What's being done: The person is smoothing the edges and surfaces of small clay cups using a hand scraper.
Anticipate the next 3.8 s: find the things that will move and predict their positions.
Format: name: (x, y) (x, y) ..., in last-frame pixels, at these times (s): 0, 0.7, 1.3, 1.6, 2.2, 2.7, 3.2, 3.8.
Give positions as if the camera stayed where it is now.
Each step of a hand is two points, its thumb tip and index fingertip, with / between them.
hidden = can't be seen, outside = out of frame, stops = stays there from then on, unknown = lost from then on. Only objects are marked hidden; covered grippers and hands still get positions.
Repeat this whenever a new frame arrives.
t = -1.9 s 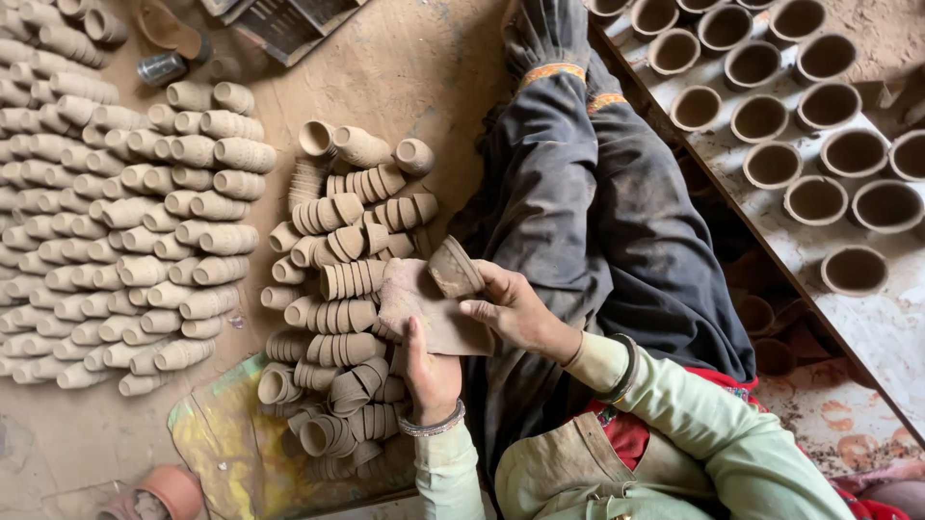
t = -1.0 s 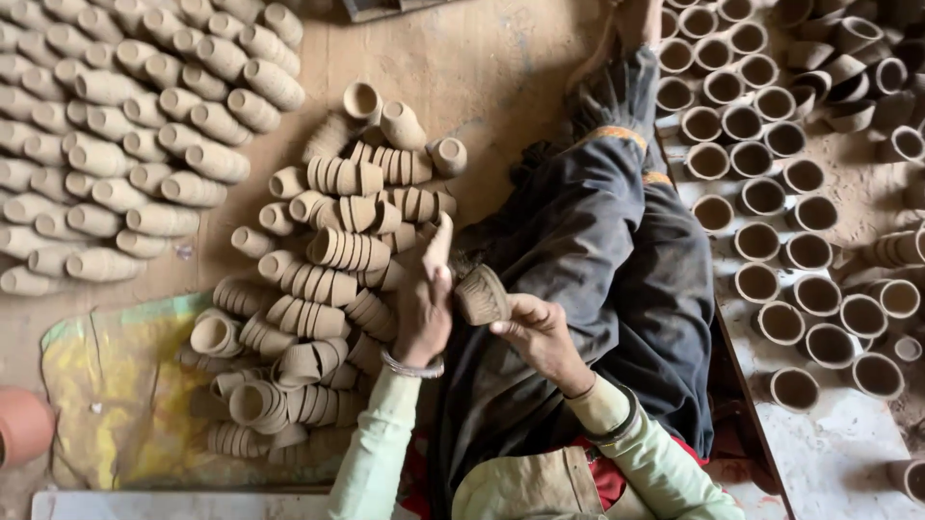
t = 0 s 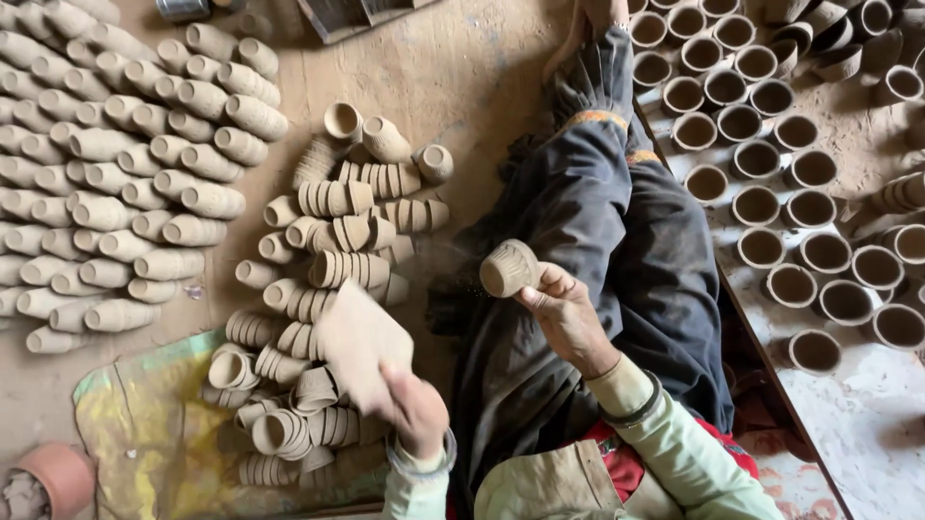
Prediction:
small clay cup: (509, 269) (501, 275) (483, 316) (496, 298) (497, 297) (486, 323) (509, 278) (512, 264)
flat sandpaper-like scraper: (363, 344) (465, 290) (455, 283) (469, 317) (481, 291) (439, 297) (484, 322) (480, 296)
left hand: (396, 341)/(385, 314) (484, 301)/(474, 250) (442, 304)/(462, 275) (499, 343)/(491, 287) (486, 305)/(483, 264) (432, 317)/(452, 288) (525, 344)/(509, 294) (514, 312)/(499, 267)
right hand: (525, 289)/(518, 272) (504, 305)/(496, 285) (496, 344)/(481, 307) (498, 330)/(491, 306) (497, 332)/(486, 311) (508, 345)/(492, 323) (514, 312)/(505, 295) (507, 304)/(517, 299)

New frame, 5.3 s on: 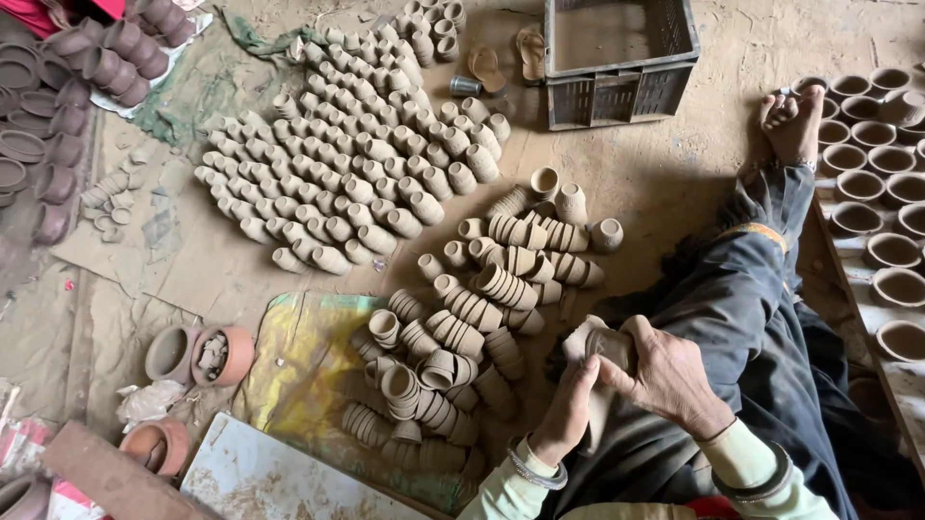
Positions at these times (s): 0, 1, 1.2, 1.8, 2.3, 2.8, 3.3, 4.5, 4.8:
small clay cup: (611, 351) hidden hidden hidden hidden (642, 360) hidden hidden hidden
flat sandpaper-like scraper: (593, 368) (625, 385) (606, 337) (635, 421) (655, 399) (659, 337) (689, 359) (682, 366) (681, 368)
left hand: (593, 358)/(614, 336) (660, 418)/(670, 373) (618, 327)/(612, 288) (683, 430)/(712, 406) (709, 442)/(732, 406) (642, 323)/(646, 287) (682, 364)/(701, 319) (666, 335)/(670, 296) (676, 342)/(687, 306)
right hand: (598, 362)/(626, 333) (645, 350)/(659, 338) (630, 346)/(621, 333) (605, 367)/(608, 349) (638, 382)/(613, 378) (633, 381)/(645, 363) (634, 377)/(634, 359) (647, 374)/(622, 379) (634, 399)/(639, 390)

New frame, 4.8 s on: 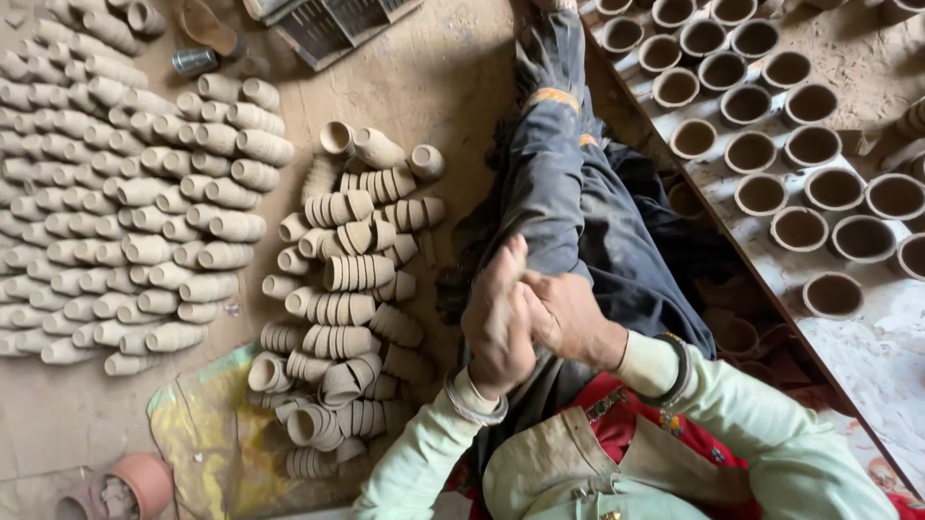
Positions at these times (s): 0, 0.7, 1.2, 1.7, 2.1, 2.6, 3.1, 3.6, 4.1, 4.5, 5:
small clay cup: hidden (506, 317) (561, 300) (480, 288) (468, 292) (469, 299) (466, 297) (471, 305) (484, 325) (472, 311) (472, 317)
flat sandpaper-like scraper: (513, 296) (495, 289) (441, 321) (415, 341) (477, 339) (397, 314) (487, 346) (458, 344) (468, 351) (453, 337) (414, 317)
left hand: (497, 274)/(496, 227) (475, 261)/(497, 232) (394, 286)/(413, 250) (476, 335)/(470, 307) (460, 291)/(466, 291) (454, 337)/(453, 313) (468, 305)/(470, 311) (488, 332)/(475, 307) (494, 349)/(497, 342) (483, 320)/(473, 313) (464, 328)/(478, 312)
right hand: (511, 318)/(517, 303) (508, 334)/(510, 313) (556, 257)/(524, 299) (479, 255)/(458, 274) (471, 269)/(457, 271) (460, 276)/(469, 307) (467, 287)/(457, 281) (468, 276)/(456, 296) (471, 301)/(473, 311) (467, 281)/(463, 302) (466, 286)/(468, 315)

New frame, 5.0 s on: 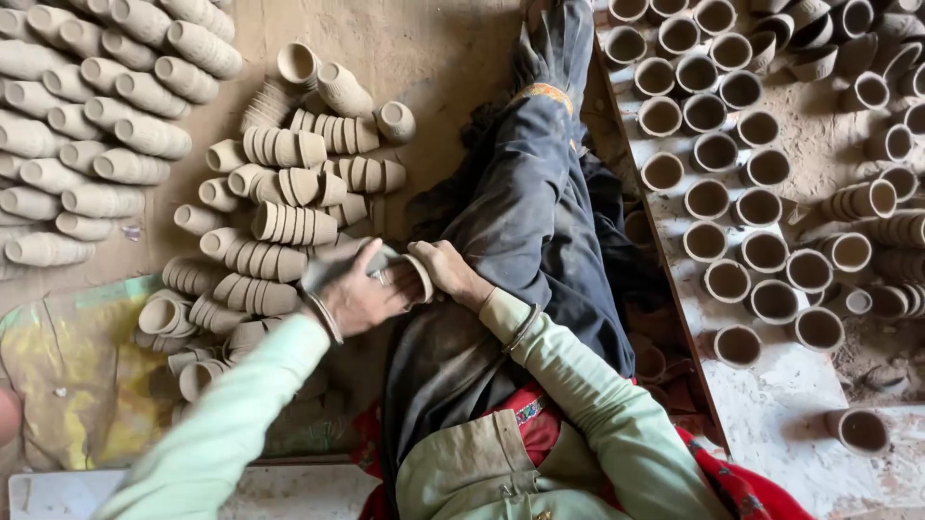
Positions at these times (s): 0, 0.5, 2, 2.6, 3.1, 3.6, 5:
small clay cup: (415, 277) (419, 279) (435, 257) (460, 247) (444, 250) (426, 264) (469, 258)
flat sandpaper-like scraper: (351, 266) (401, 335) (389, 307) (364, 271) (407, 282) (412, 312) (376, 263)
left hand: (404, 287)/(423, 274) (407, 310)/(406, 315) (381, 304)/(406, 277) (370, 295)/(371, 270) (457, 284)/(451, 241) (418, 278)/(432, 274) (374, 276)/(373, 222)
right hand: (415, 243)/(410, 273) (417, 254)/(413, 263) (442, 223)/(423, 235) (464, 216)/(431, 247) (455, 210)/(424, 228) (432, 233)/(415, 247) (464, 222)/(443, 257)

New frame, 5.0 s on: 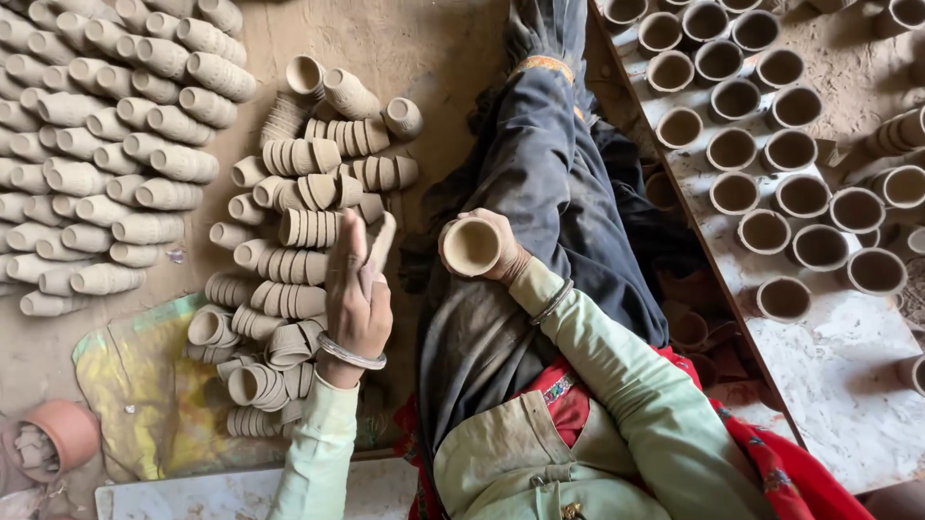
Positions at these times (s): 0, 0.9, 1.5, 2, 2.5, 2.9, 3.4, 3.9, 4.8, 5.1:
small clay cup: (471, 246) hidden hidden hidden (437, 251) (456, 240) (483, 225) (484, 154) (457, 227) (466, 218)
flat sandpaper-like scraper: (376, 257) hidden hidden hidden (439, 281) (476, 282) (418, 259) (314, 290) (416, 252) (424, 244)
left hand: (376, 270)/(368, 219) (448, 220)/(445, 191) unknown
right hand: (462, 212)/(446, 248) (441, 250)/(444, 248) (458, 249)/(458, 237) (444, 271)/(436, 257) (442, 264)/(429, 262) (452, 251)/(450, 262) (487, 188)/(454, 216) (473, 179)/(481, 127) (443, 267)/(428, 263) (446, 253)/(433, 252)

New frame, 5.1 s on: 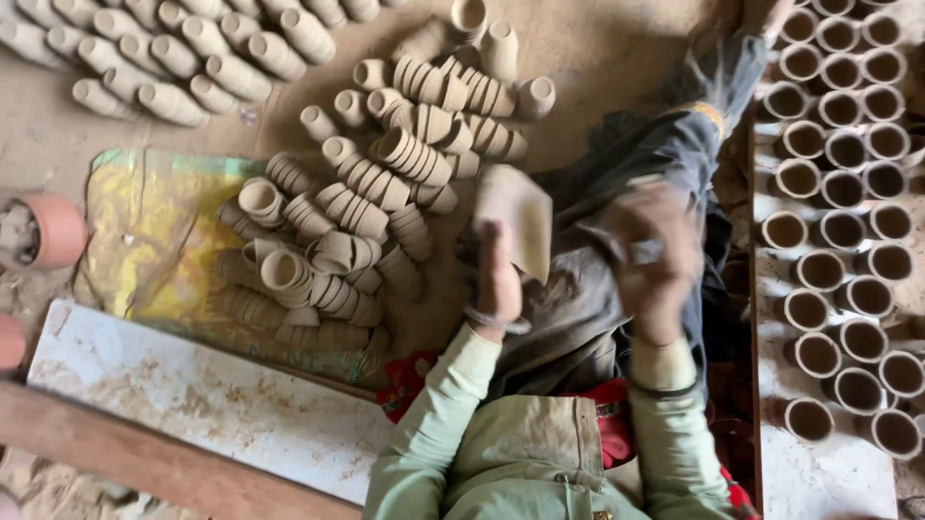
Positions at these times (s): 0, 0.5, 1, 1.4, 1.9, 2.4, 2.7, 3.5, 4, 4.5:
small clay cup: (636, 207) (600, 214) (660, 278) (659, 265) (670, 266) (639, 237) (628, 248) (672, 274) (650, 281) (640, 260)
flat sandpaper-like scraper: (517, 220) (542, 220) (485, 216) (511, 232) (540, 240) (543, 258) (553, 246) (565, 236) (586, 295) (570, 264)
left hand: (499, 232)/(504, 209) (525, 245)/(528, 216) (469, 242)/(475, 214) (478, 243)/(500, 216) (531, 251)/(539, 219) (521, 276)/(527, 251) (529, 249)/(553, 218) (550, 253)/(560, 204) (641, 333)/(665, 300) (625, 306)/(648, 280)
right hand: (586, 231)/(587, 222) (569, 248)/(574, 232) (690, 237)/(638, 245) (685, 232)/(641, 232) (689, 237)/(655, 236) (679, 253)/(655, 202) (665, 278)/(643, 208) (729, 250)/(665, 225) (673, 264)/(640, 253) (675, 235)/(639, 231)

